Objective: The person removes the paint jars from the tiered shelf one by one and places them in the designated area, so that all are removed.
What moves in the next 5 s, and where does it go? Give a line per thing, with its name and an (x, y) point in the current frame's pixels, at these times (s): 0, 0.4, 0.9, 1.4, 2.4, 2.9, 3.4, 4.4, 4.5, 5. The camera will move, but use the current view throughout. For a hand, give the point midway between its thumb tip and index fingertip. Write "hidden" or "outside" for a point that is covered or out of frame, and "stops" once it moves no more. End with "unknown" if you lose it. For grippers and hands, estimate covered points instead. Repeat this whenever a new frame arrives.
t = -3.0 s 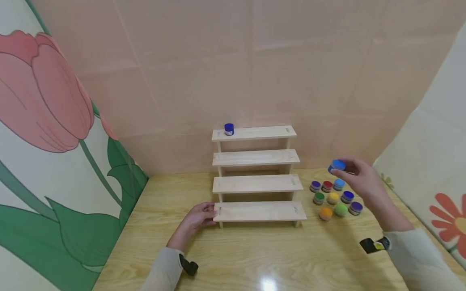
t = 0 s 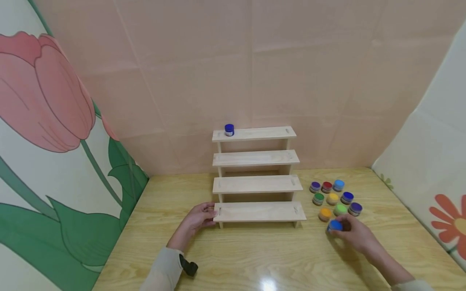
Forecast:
right hand: (341, 225) (340, 227) (341, 226) (342, 207) (320, 173) (305, 160) (294, 150) (271, 135) (269, 134) (258, 127)

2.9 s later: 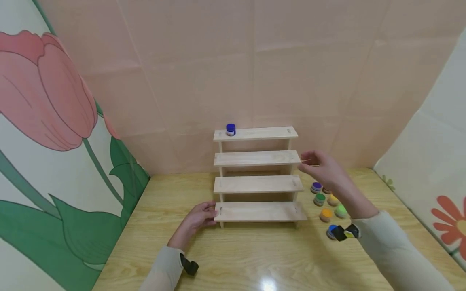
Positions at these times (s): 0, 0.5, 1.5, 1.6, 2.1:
right hand: (307, 160) (296, 150) (272, 135) (271, 134) (260, 127)

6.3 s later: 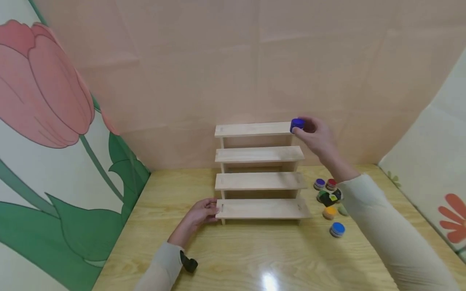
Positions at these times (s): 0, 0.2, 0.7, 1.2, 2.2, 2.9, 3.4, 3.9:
paint jar with dark blue lid: (297, 125) (306, 128) (320, 141) (335, 157) (359, 190) (362, 208) (364, 215) (358, 222)
right hand: (305, 123) (312, 128) (328, 138) (343, 156) (367, 189) (369, 207) (370, 216) (366, 219)

